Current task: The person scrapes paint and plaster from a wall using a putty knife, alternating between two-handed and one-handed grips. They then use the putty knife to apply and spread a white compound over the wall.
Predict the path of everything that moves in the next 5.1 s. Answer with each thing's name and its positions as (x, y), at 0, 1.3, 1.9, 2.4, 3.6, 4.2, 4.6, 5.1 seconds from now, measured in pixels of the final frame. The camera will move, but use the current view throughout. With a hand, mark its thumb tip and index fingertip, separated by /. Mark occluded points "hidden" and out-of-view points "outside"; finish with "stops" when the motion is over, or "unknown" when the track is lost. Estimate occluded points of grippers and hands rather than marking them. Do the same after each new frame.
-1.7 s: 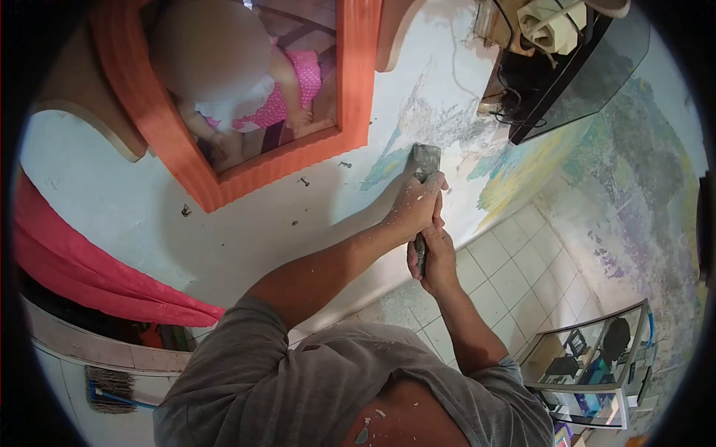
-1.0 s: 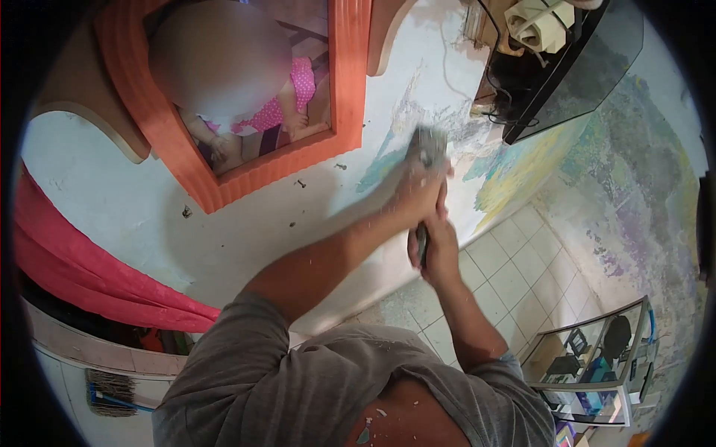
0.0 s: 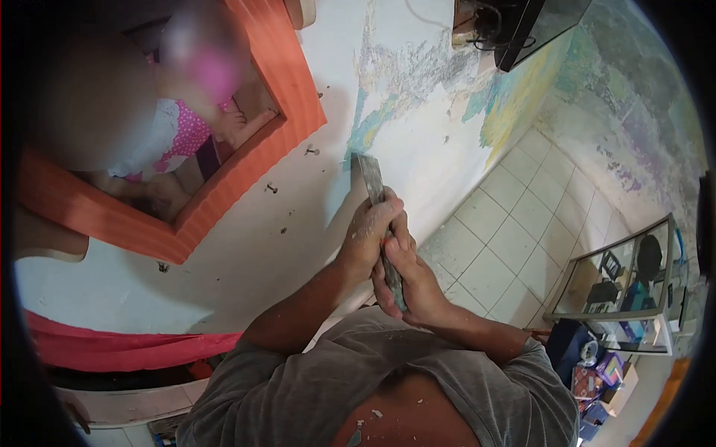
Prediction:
metal putty knife: (383, 223) (359, 237) (365, 232) (360, 230) (370, 213) (374, 224) (369, 236) (371, 227)
left hand: (396, 200)/(396, 213) (374, 206)/(374, 217) (375, 200)/(371, 225) (374, 200)/(368, 222) (383, 193)/(380, 219) (384, 197)/(380, 224) (380, 200)/(378, 221) (388, 195)/(385, 215)
right hand: (398, 237)/(380, 268) (370, 241)/(351, 271) (376, 241)/(358, 275) (367, 239)/(349, 269) (380, 223)/(357, 253) (389, 238)/(365, 271) (381, 238)/(359, 273) (383, 232)/(360, 263)

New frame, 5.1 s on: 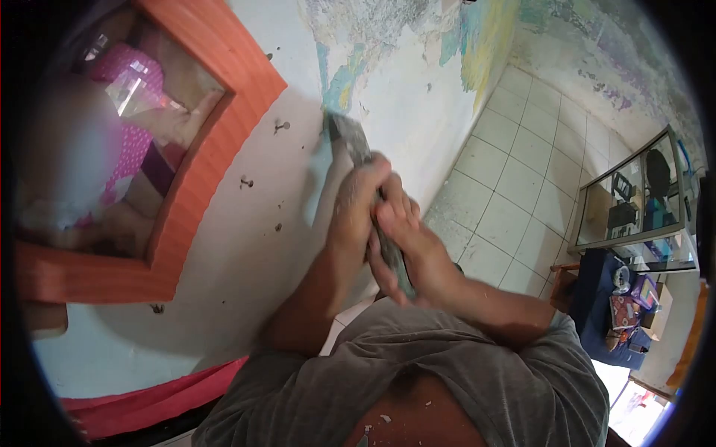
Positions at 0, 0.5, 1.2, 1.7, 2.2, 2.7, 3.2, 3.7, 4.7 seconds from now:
metal putty knife: (374, 196) (368, 199) (382, 153) (385, 203) (383, 196) (378, 200) (384, 194) (395, 163) (410, 156)
left hand: (382, 154)/(385, 178) (372, 158)/(377, 184) (388, 129)/(393, 143) (371, 163)/(407, 162) (372, 153)/(401, 166) (387, 163)/(386, 195) (391, 163)/(393, 192) (404, 140)/(405, 169) (423, 128)/(422, 145)
right hand: (389, 198)/(372, 240) (380, 202)/(366, 249) (396, 162)/(377, 202) (403, 241)/(396, 225) (395, 236)/(392, 198) (385, 235)/(382, 203) (390, 234)/(386, 202) (403, 201)/(393, 186) (419, 184)/(411, 161)

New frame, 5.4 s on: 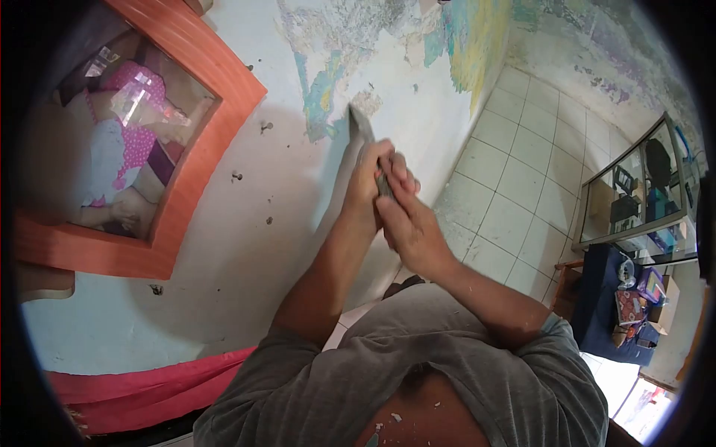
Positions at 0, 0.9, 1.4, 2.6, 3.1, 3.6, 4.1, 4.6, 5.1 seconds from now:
metal putty knife: (377, 171) (387, 150) (373, 165) (395, 180) (391, 188) (425, 112) (409, 69) (412, 57) (411, 65)
left hand: (385, 137)/(390, 161) (392, 123)/(400, 149) (382, 133)/(385, 151) (388, 208)/(401, 198) (371, 162)/(397, 153) (404, 200)/(411, 179) (222, 319)/(197, 289) (232, 290)/(205, 268) (229, 286)/(208, 265)
right hand: (383, 198)/(384, 167) (394, 181)/(390, 157) (382, 192)/(380, 168) (401, 201)/(397, 175) (434, 208)/(422, 178) (488, 57)/(476, 75) (447, 15)/(453, 42) (463, 6)/(462, 39) (458, 29)/(458, 53)

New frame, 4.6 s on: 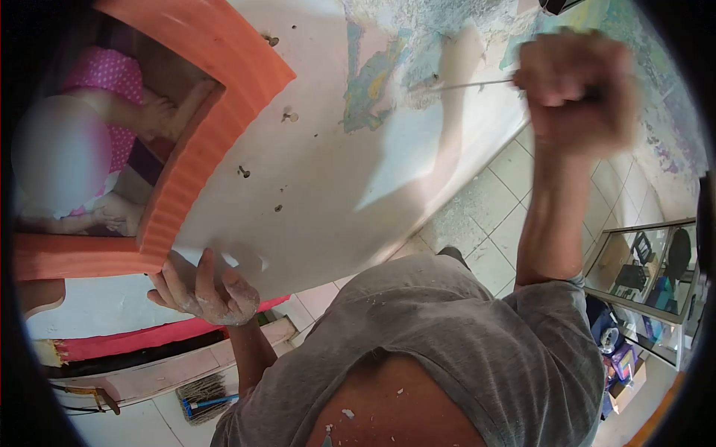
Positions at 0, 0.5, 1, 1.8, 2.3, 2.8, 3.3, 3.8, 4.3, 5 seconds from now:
metal putty knife: (509, 82) (500, 85) (469, 110) (502, 127) (424, 162) (406, 183) (408, 155) (416, 175) (426, 137) (432, 99)
left hand: (226, 279)/(201, 249) (224, 273)/(205, 247) (277, 243)/(272, 221) (426, 133)/(453, 118) (431, 109)/(449, 107) (415, 128)/(428, 149) (424, 101)/(431, 129) (435, 112)/(443, 137) (442, 87)/(449, 109) (455, 40)/(461, 71)
right hand: (600, 55)/(579, 92) (576, 71)/(563, 98) (527, 76)/(514, 97) (538, 224)/(532, 180) (435, 231)/(421, 191) (417, 242)/(402, 207) (418, 208)/(401, 171) (426, 220)/(410, 182) (434, 196)/(421, 156) (443, 171)/(428, 122)

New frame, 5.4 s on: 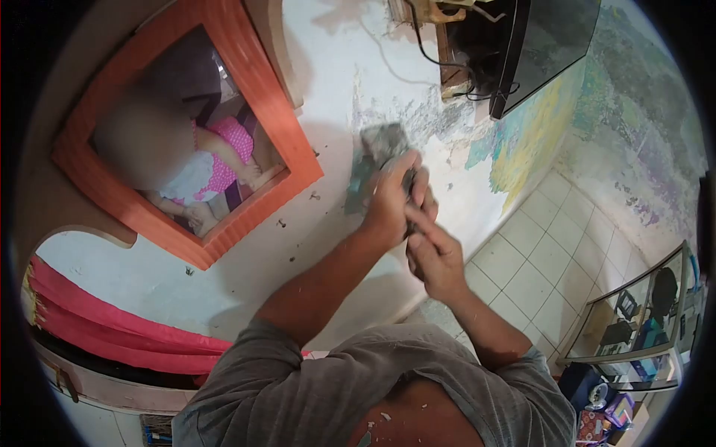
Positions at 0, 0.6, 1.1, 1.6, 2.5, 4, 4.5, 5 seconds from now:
metal putty knife: (404, 190) (405, 142) (422, 142) (444, 114) (450, 145) (410, 144) (401, 83) (399, 75)
left hand: (415, 143)/(422, 159) (410, 100)/(421, 118) (422, 95)/(433, 117) (449, 82)/(458, 101) (454, 101)/(462, 119) (404, 97)/(421, 112) (394, 39)/(413, 56) (396, 32)/(416, 53)
right hand: (413, 232)/(404, 201) (412, 200)/(401, 166) (434, 193)/(421, 163) (458, 163)/(444, 136) (460, 183)/(449, 156) (428, 193)/(413, 163) (422, 146)/(400, 113) (418, 132)/(400, 101)

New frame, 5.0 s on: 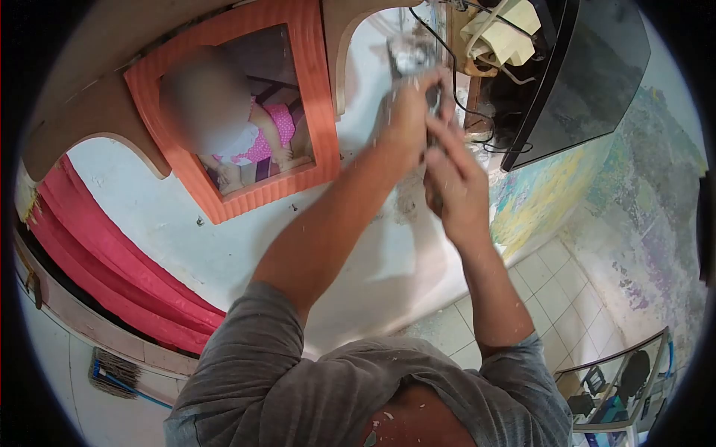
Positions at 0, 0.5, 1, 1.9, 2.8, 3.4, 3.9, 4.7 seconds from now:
metal putty knife: (427, 112) (415, 179) (419, 131) (417, 119) (396, 113) (416, 141) (427, 93) (391, 217)
left hand: (435, 75)/(446, 97) (423, 133)/(433, 149) (429, 95)/(438, 113) (420, 85)/(433, 100) (397, 74)/(415, 88) (424, 104)/(436, 117) (430, 61)/(441, 78) (390, 184)/(404, 201)
right hand: (428, 161)/(422, 133) (419, 221)/(413, 192) (421, 181)/(413, 153) (422, 177)/(415, 146) (405, 173)/(394, 142) (424, 190)/(415, 159) (423, 152)/(419, 123) (394, 265)/(388, 237)

